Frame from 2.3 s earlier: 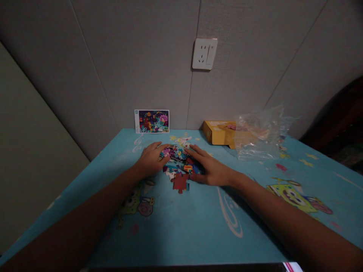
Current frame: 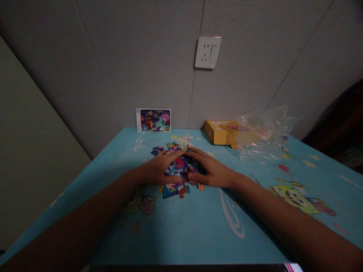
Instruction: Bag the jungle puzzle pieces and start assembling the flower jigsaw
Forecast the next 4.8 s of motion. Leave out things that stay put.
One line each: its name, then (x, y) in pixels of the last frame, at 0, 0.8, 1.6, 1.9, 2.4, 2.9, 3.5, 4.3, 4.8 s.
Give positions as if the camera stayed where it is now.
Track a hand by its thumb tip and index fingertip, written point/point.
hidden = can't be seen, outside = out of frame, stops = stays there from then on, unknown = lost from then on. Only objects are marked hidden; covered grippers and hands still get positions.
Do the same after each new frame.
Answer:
pile of colorful jigsaw pieces: (178, 169) (180, 165) (180, 162) stops
left hand: (180, 180)/(186, 153) (183, 181)/(179, 150) (179, 177)/(179, 152) (170, 168)/(177, 151) (178, 173)/(181, 161) (179, 175)/(181, 160) (179, 174)/(181, 156) (178, 171)/(179, 158) (178, 170)/(179, 161)
right hand: (190, 177)/(184, 156) (187, 183)/(183, 154) (191, 172)/(191, 165) (191, 174)/(185, 157) (191, 177)/(188, 166) (191, 179)/(187, 166) (187, 178)/(186, 154) (187, 176)/(184, 162) (187, 175)/(184, 158)

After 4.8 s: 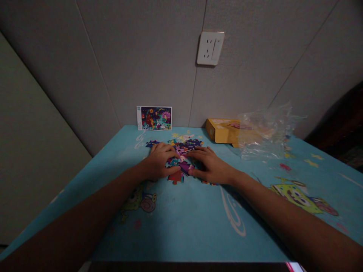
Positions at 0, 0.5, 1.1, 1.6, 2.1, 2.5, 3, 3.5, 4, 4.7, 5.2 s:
pink flower jigsaw piece: hidden (181, 152) (179, 150) (180, 151) (182, 177) (180, 166) (178, 159) (182, 163) (179, 157) (187, 192) (186, 193)
yellow-backed jigsaw piece: hidden hidden (182, 157) (193, 157) (204, 186) (197, 165) (188, 168) (213, 178) (202, 156) (212, 162) hidden
left hand: (179, 168)/(180, 159) (175, 160)/(180, 156) (178, 153)/(179, 154) (178, 153)/(179, 154) (184, 174)/(186, 179) (184, 164)/(182, 166) (179, 156)/(180, 159) (179, 159)/(181, 163) (180, 156)/(181, 158) (183, 196)/(185, 180) (175, 159)/(169, 152)
right hand: (188, 173)/(185, 156) (188, 180)/(183, 160) (189, 165)/(185, 150) (199, 155)/(199, 160) (211, 185)/(210, 182) (204, 169)/(207, 167) (198, 172)/(201, 171) (216, 180)/(222, 176) (210, 166)/(213, 166) (214, 179)/(223, 176) (204, 168)/(210, 169)

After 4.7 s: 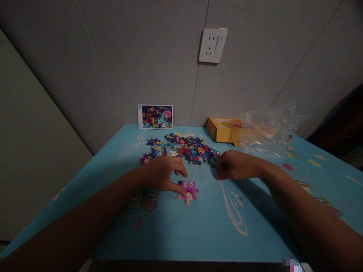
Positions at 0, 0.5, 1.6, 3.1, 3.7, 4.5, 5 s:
left hand: (183, 195)/(186, 179) (176, 158)/(170, 151) (179, 169)/(182, 155) (176, 157)/(179, 153) (176, 150)/(176, 150) (180, 157)/(179, 166) (181, 156)/(178, 163)
right hand: (216, 178)/(224, 175) (205, 167)/(211, 168) (198, 169)/(190, 163) (198, 164)/(191, 153) (197, 159)/(191, 152) (194, 160)/(187, 153) (193, 167)/(193, 167)

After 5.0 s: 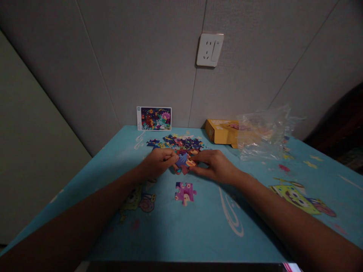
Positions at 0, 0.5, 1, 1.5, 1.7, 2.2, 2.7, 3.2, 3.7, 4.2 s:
blue jigsaw piece with orange tab: (184, 161) (186, 158) (186, 158) (185, 158) (185, 158) (185, 158) (186, 158) (186, 157) (188, 153) (187, 154)
left hand: (179, 158)/(177, 165) (181, 164)/(179, 164) (183, 174)/(182, 158) (183, 172)/(183, 158) (182, 172)/(184, 158) (184, 172)/(182, 159) (184, 171)/(184, 157) (186, 172)/(183, 157) (183, 162)/(182, 158) (180, 155)/(179, 161)
right hand: (191, 169)/(191, 168) (192, 168)/(191, 166) (191, 167)/(194, 167) (190, 167)/(194, 167) (190, 167)/(195, 167) (191, 166)/(193, 167) (190, 167)/(195, 170) (190, 165)/(195, 169) (187, 167)/(192, 168) (189, 157)/(194, 168)

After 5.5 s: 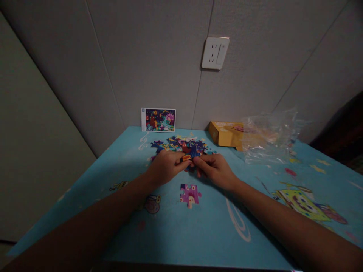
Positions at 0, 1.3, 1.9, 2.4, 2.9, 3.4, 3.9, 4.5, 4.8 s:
blue jigsaw piece with orange tab: (192, 153) (188, 156) (184, 154) (187, 156) (177, 143) (167, 140) (165, 144) hidden hidden
left hand: (188, 162)/(181, 167) (181, 160)/(173, 166) (180, 159)/(172, 168) (183, 166)/(176, 171) (177, 151)/(170, 157) (169, 145)/(162, 154) (168, 145)/(162, 153) (184, 173)/(182, 161) (184, 170)/(179, 162)
right hand: (193, 159)/(195, 174) (193, 160)/(198, 175) (193, 162)/(189, 163) (193, 162)/(193, 168) (197, 155)/(198, 163) (197, 161)/(196, 157) (191, 170)/(191, 156) (191, 171)/(189, 160) (191, 171)/(187, 159)

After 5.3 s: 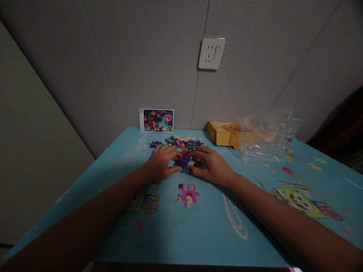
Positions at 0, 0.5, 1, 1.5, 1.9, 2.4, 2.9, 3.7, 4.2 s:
dark blue jigsaw piece: (184, 163) (184, 163) (184, 162) (179, 152) (166, 142) (165, 145) (164, 149) hidden hidden
orange and teal jigsaw piece: hidden hidden hidden hidden hidden (196, 156) (194, 155) (190, 160) (189, 159)
left hand: (181, 169)/(181, 160) (182, 167)/(179, 159) (183, 167)/(180, 159) (180, 158)/(174, 152) (168, 146)/(163, 143) (167, 149)/(161, 146) (166, 152)/(166, 141) (185, 169)/(186, 157) (184, 168)/(186, 157)
right hand: (191, 167)/(188, 158) (192, 165)/(190, 158) (193, 165)/(189, 157) (193, 160)/(192, 153) (196, 160)/(197, 153) (196, 162)/(195, 156) (194, 162)/(190, 151) (191, 167)/(185, 152) (193, 166)/(186, 149)

